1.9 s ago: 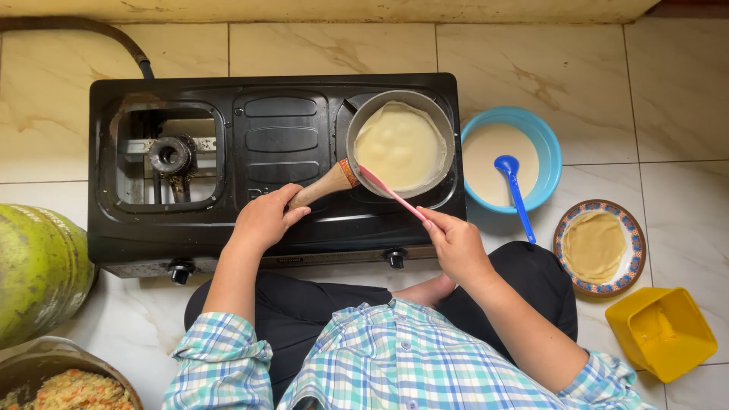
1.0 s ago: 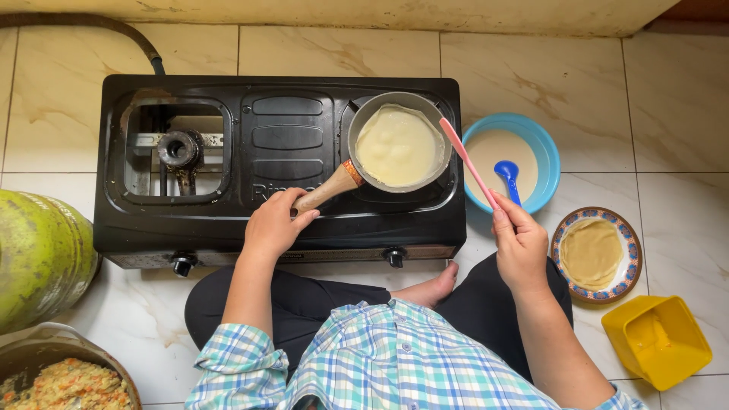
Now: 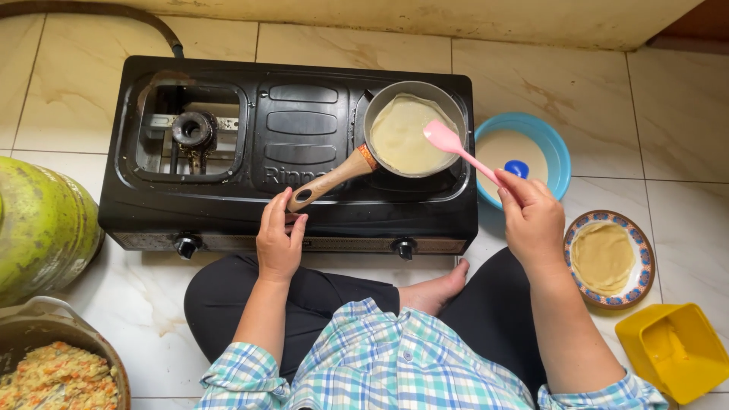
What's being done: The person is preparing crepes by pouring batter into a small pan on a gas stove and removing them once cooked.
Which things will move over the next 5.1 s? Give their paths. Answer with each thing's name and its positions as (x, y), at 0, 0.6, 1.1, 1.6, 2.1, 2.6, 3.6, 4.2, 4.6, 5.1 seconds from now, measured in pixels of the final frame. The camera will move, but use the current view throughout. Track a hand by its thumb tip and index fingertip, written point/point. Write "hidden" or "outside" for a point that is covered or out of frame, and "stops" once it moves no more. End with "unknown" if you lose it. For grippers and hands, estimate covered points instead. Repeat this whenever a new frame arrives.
small gray frying pan with wooden handle: (408, 134) (406, 137) (376, 153) (380, 157) (392, 147) (408, 139) (408, 135) stops
pink silicone spatula: (468, 157) (400, 150) (397, 149) (393, 149) (390, 148) (437, 166) (449, 148) (435, 168) (432, 181) (432, 181)
thin pale crepe: (410, 136) (406, 132) (397, 149) (389, 166) (394, 149) (412, 139) (412, 134) stops
right hand: (501, 189)/(496, 170) (424, 144)/(417, 151) (389, 137)/(390, 133) (384, 118)/(389, 115) (416, 133)/(415, 136) (470, 149)/(466, 171) (473, 151)/(464, 145) (455, 180)/(446, 164) (445, 207)/(440, 192) (445, 209)/(442, 195)

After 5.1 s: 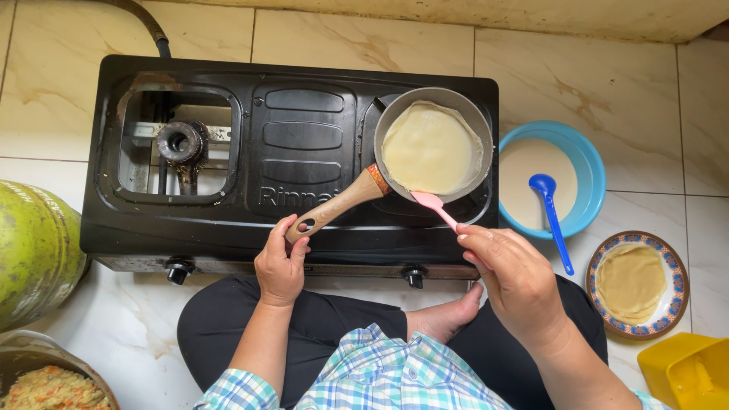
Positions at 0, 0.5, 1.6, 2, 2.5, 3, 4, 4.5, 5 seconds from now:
pink silicone spatula: (451, 222) (461, 213) (434, 204) (437, 200) (533, 156) (513, 93) (525, 186) (457, 233) (456, 228)
thin pale crepe: (429, 148) (429, 148) (428, 150) (429, 149) (428, 147) (429, 148) (427, 152) (425, 161) (427, 163)
right hand: (465, 254)/(462, 241) (483, 237)/(484, 224) (445, 212)/(435, 202) (453, 213)/(443, 203) (582, 155)/(579, 151) (545, 73)/(540, 73) (599, 181)/(595, 178) (515, 231)/(506, 232) (513, 230)/(507, 227)

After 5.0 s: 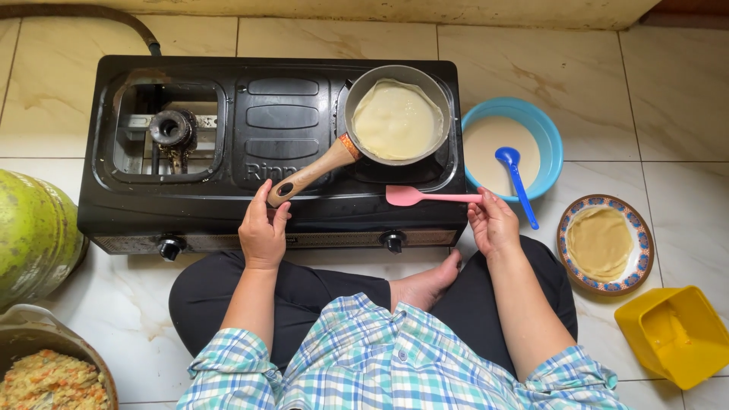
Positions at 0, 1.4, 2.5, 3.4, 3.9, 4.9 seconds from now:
pink silicone spatula: (435, 197) (436, 199) (455, 106) (409, 52) (426, 45) (449, 195)
right hand: (488, 192)/(483, 191) (517, 199)/(510, 193) (503, 93)/(499, 95) (427, 22)/(423, 23) (441, 15)/(439, 17) (507, 178)/(501, 180)

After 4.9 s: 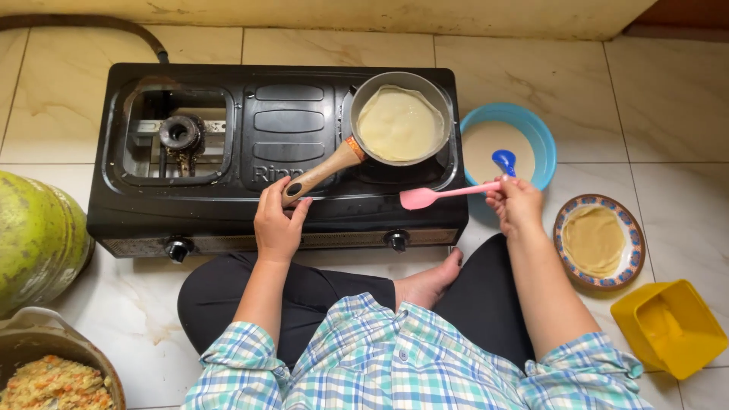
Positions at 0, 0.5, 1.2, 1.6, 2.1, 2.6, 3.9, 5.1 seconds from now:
small gray frying pan with wooden handle: (394, 124) (389, 117) (400, 122) (405, 118) (415, 120) (541, 138) (619, 262) (547, 127)
thin pale crepe: (400, 123) (392, 116) (402, 121) (404, 116) (409, 118) (528, 134) hidden (607, 238)
left hand: (309, 196)/(289, 179) (321, 197)/(308, 196) (365, 232)/(357, 230) (329, 239)/(328, 239) (265, 222)/(263, 218) (254, 232)/(255, 231) (248, 227)/(251, 232) (270, 229)/(273, 228)
right hand: (508, 176)/(502, 178) (507, 193)/(518, 194) (360, 206)/(352, 207) (390, 207)/(385, 211) (427, 212)/(424, 220) (521, 240)/(514, 244) (604, 352)/(636, 338) (539, 239)/(523, 235)

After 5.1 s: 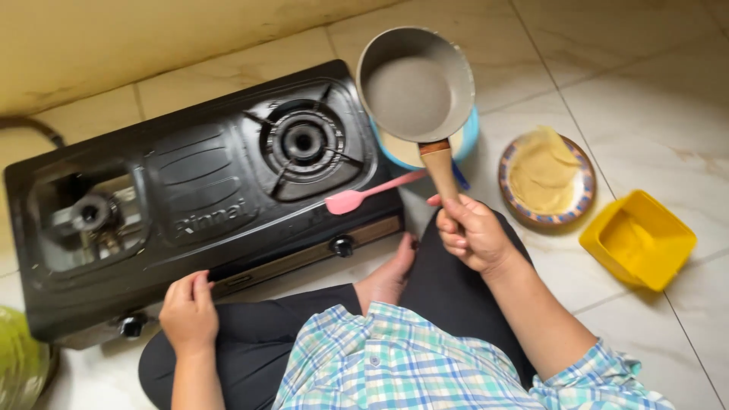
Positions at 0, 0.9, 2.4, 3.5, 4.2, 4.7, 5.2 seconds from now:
small gray frying pan with wooden handle: (417, 92) (290, 137) (281, 146) (292, 144) (311, 139) (328, 134) (344, 131)
blue plastic ladle: (459, 178) (459, 178) (440, 132) (452, 132) (467, 118) (484, 101) (498, 92)
left hand: (199, 279)/(204, 277) (304, 223)/(318, 227) (273, 241)/(274, 243) (277, 240)/(275, 243) (288, 235)/(287, 234) (302, 227)/(301, 227) (316, 220)/(311, 222)
right hand: (450, 201)/(436, 201) (314, 223)/(309, 235) (466, 131)/(461, 126) (507, 126)/(492, 128) (526, 110)/(509, 114) (543, 92)/(528, 94) (558, 81)/(541, 84)

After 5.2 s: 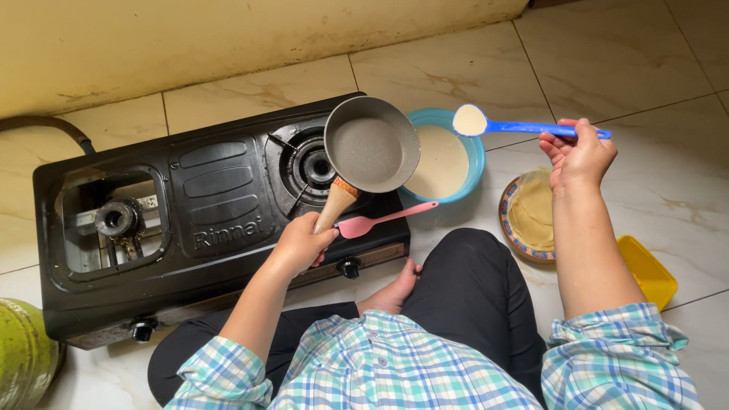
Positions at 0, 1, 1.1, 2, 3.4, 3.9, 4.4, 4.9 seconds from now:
small gray frying pan with wooden handle: (369, 150) (431, 142) (429, 142) (414, 138) (305, 125) (279, 190) (311, 198) (297, 123)
blue plastic ladle: (524, 128) (508, 123) (503, 120) (453, 121) (461, 177) (457, 179) stops
left hand: (333, 235)/(327, 236) (386, 220)/(380, 221) (383, 220)/(377, 221) (376, 221)/(372, 222) (250, 233)/(247, 226) (194, 278)/(195, 288) (251, 307)/(258, 305) (275, 249)/(276, 240)
right hand: (583, 122)/(566, 123) (558, 123)/(542, 125) (549, 128)/(533, 130) (485, 176)/(476, 160) (503, 190)/(491, 184) (500, 191)/(488, 185) stops

